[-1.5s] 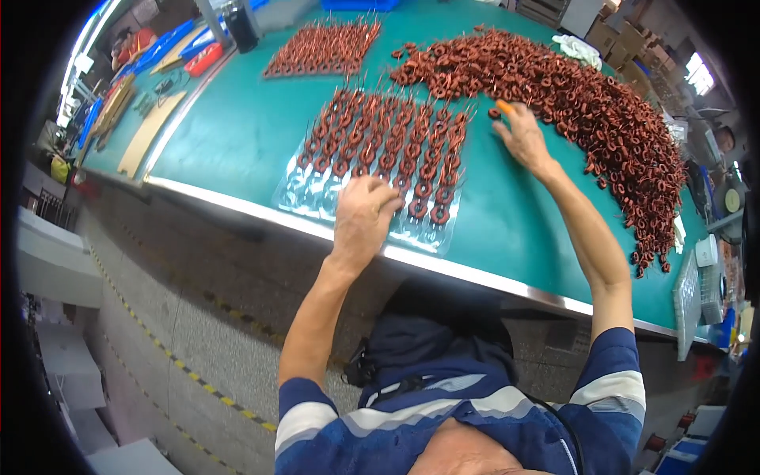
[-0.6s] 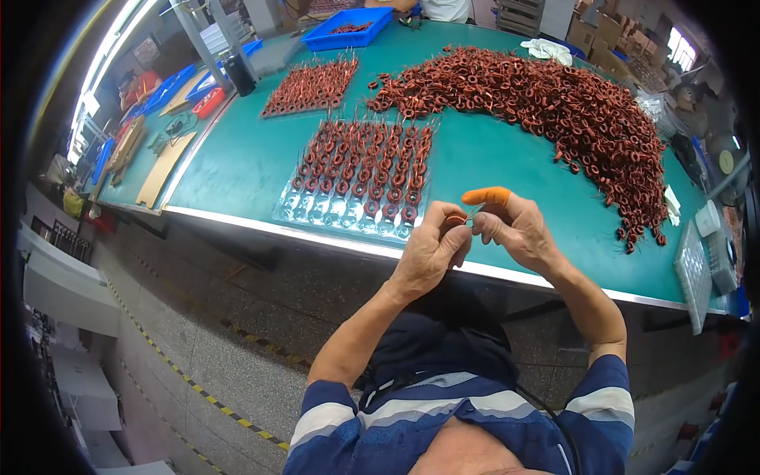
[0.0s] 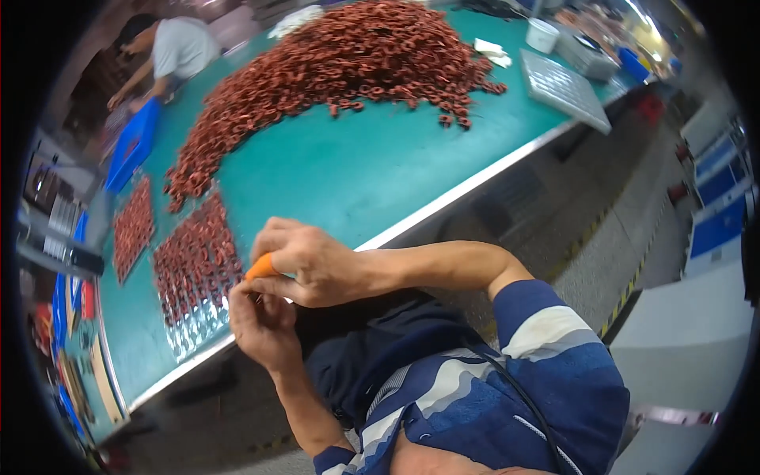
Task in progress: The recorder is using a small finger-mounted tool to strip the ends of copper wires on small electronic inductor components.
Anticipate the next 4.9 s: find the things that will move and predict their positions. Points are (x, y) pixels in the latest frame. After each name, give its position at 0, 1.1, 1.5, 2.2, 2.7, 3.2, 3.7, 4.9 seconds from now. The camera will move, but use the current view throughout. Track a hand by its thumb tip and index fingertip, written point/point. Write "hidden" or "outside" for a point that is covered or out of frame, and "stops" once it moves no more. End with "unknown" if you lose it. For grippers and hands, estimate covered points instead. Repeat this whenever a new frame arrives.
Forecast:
copper-wound ring inductor: (256, 297) (295, 271) (298, 273) (307, 281) (310, 275) (311, 276) (296, 276) (301, 259)
left hand: (234, 294)/(251, 281) (277, 275)/(300, 272) (266, 269)/(308, 282) (306, 285)/(309, 268) (311, 277)/(309, 257) (308, 274)/(317, 267) (289, 276)/(299, 263) (307, 268)/(290, 260)
right hand: (259, 291)/(256, 280) (290, 234)/(293, 225) (295, 248)/(287, 253) (302, 252)/(299, 254) (311, 246)/(303, 249) (306, 249)/(300, 246) (302, 242)/(300, 247) (310, 249)/(312, 255)

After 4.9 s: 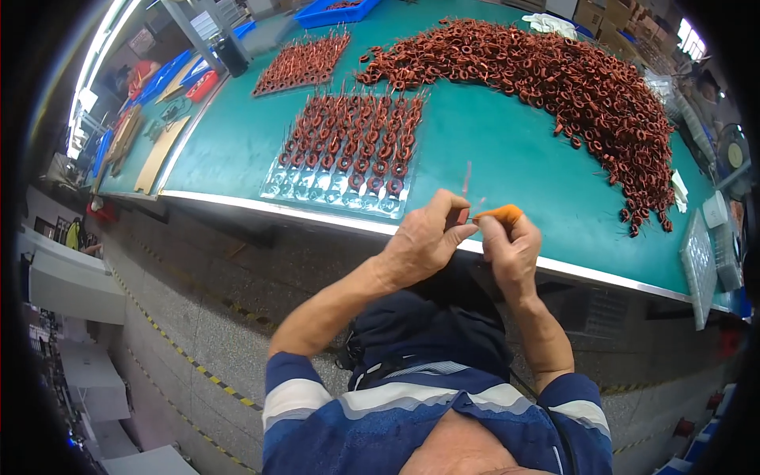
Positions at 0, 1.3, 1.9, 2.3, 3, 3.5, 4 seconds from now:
copper-wound ring inductor: (462, 216) (302, 178) (342, 187) (341, 191) (338, 180) stops
copper-wound ring inductor: hidden hidden hidden (488, 72) (425, 188) (435, 228) (439, 216)
left hand: (470, 229)/(461, 210) (315, 173)/(315, 171) (339, 185)/(335, 179) (337, 188)/(334, 181) (425, 199)/(415, 175) (445, 230)/(454, 230) (435, 207)/(449, 212)
right hand: (485, 217)/(480, 222) (484, 218)/(479, 211) (485, 100)/(490, 83) (485, 83)/(484, 74) (442, 191)/(433, 178) (457, 221)/(456, 211) (461, 210)/(465, 202)

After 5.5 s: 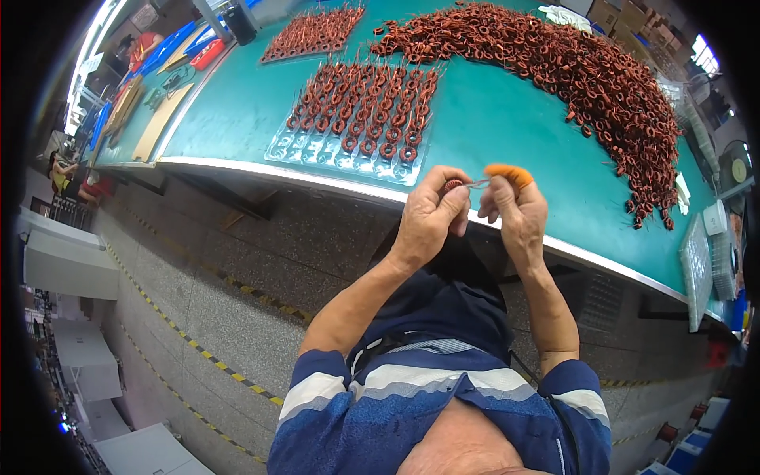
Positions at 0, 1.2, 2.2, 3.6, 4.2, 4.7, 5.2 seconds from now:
copper-wound ring inductor: (454, 186) (479, 196) (437, 189) (329, 141) stops
left hand: (464, 188)/(468, 184) (490, 208)/(488, 183) (447, 187)/(451, 175) unknown
right hand: (502, 175)/(491, 174) (513, 185)/(501, 196) (462, 184)/(461, 177) (533, 95)/(533, 87) (540, 99)/(545, 87) (529, 87)/(537, 83) (512, 144)/(513, 125)

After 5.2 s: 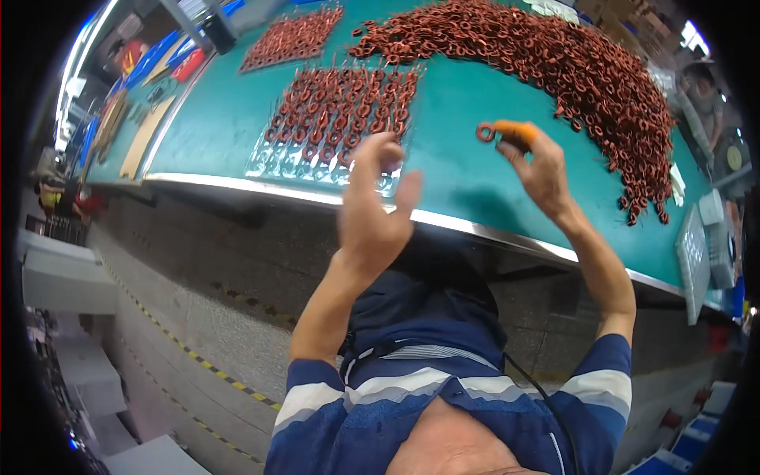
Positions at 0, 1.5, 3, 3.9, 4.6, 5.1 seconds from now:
copper-wound ring inductor: (486, 132) (450, 205) (449, 211) (475, 199) (453, 201) (452, 199)
left hand: (411, 176)/(386, 140) (460, 196)/(466, 200) (460, 209)/(468, 203) (464, 220)/(470, 201) (461, 196)/(467, 178) (450, 197)/(460, 199)
right hand: (502, 146)/(502, 127) (500, 196)/(495, 190) (484, 186)/(472, 191) (487, 191)/(477, 203) (488, 185)/(476, 171) (476, 172)/(463, 177)

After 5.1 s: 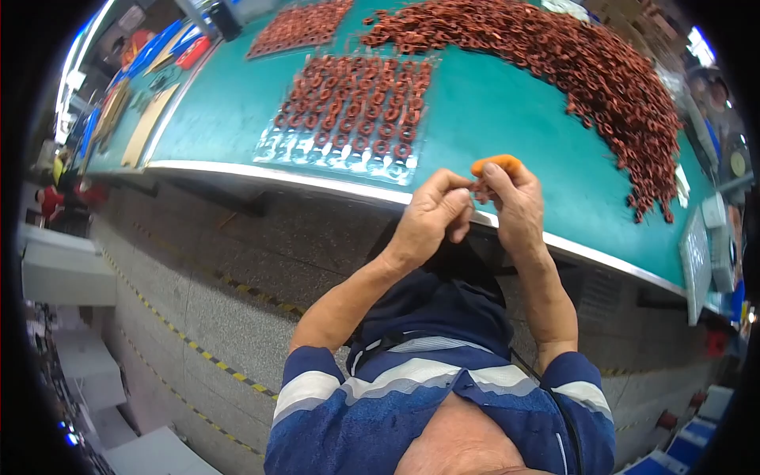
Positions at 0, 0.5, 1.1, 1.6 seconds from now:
copper-wound ring inductor: (465, 190) (284, 136) (294, 135) (296, 142)
copper-wound ring inductor: hidden hidden (580, 94) (494, 117)
left hand: (463, 188)/(472, 190) (301, 130)/(300, 127) (303, 131)/(297, 124) (492, 151)/(479, 116)
right hand: (489, 163)/(476, 168) (550, 110)/(559, 98) (585, 93)/(584, 88) (504, 100)/(503, 84)

